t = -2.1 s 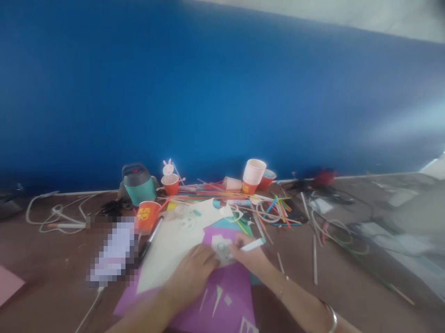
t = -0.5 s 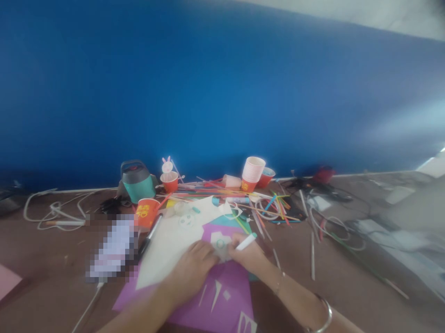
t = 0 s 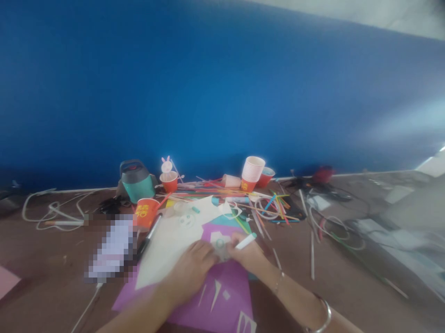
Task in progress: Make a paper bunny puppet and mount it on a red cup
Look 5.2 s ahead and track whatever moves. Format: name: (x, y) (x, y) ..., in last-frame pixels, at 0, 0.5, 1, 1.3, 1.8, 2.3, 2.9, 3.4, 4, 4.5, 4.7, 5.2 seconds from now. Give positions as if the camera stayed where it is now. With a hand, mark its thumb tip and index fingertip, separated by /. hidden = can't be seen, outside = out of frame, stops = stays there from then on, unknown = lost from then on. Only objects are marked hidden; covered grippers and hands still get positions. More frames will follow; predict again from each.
white marker with teal end: (245, 241) (245, 242) (246, 241) (247, 241) (248, 242) (248, 242) (248, 241) (247, 241) (256, 241) (251, 239) stops
right hand: (230, 245)/(237, 250) (229, 244)/(237, 249) (228, 242)/(236, 248) (229, 241)/(237, 248) (231, 242)/(237, 247) (231, 243)/(238, 247) (232, 246)/(239, 248) (233, 248)/(240, 249) (236, 237)/(244, 242) (235, 244)/(243, 247) stops

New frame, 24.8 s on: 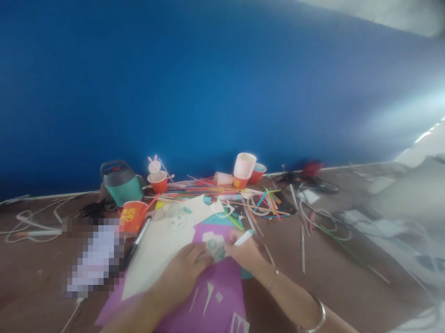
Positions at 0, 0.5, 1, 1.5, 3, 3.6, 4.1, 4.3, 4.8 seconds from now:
white marker with teal end: (243, 238) (242, 238) (242, 237) (243, 237) (225, 207) (205, 211) (204, 212) (210, 209) (222, 202)
left hand: (198, 264)/(214, 263) (197, 265)/(214, 263) (196, 266)/(214, 263) (196, 265)/(214, 263) (203, 265)/(213, 264) (196, 253)/(205, 254) (181, 211)/(189, 210) (184, 214)/(188, 214) (188, 229)/(191, 233)
right hand: (229, 246)/(237, 246) (226, 242)/(234, 245) (226, 240)/(233, 244) (227, 242)/(236, 244) (226, 214)/(232, 226) (203, 213)/(198, 212) (197, 212)/(192, 211) (200, 205)/(196, 210) (223, 203)/(214, 211)

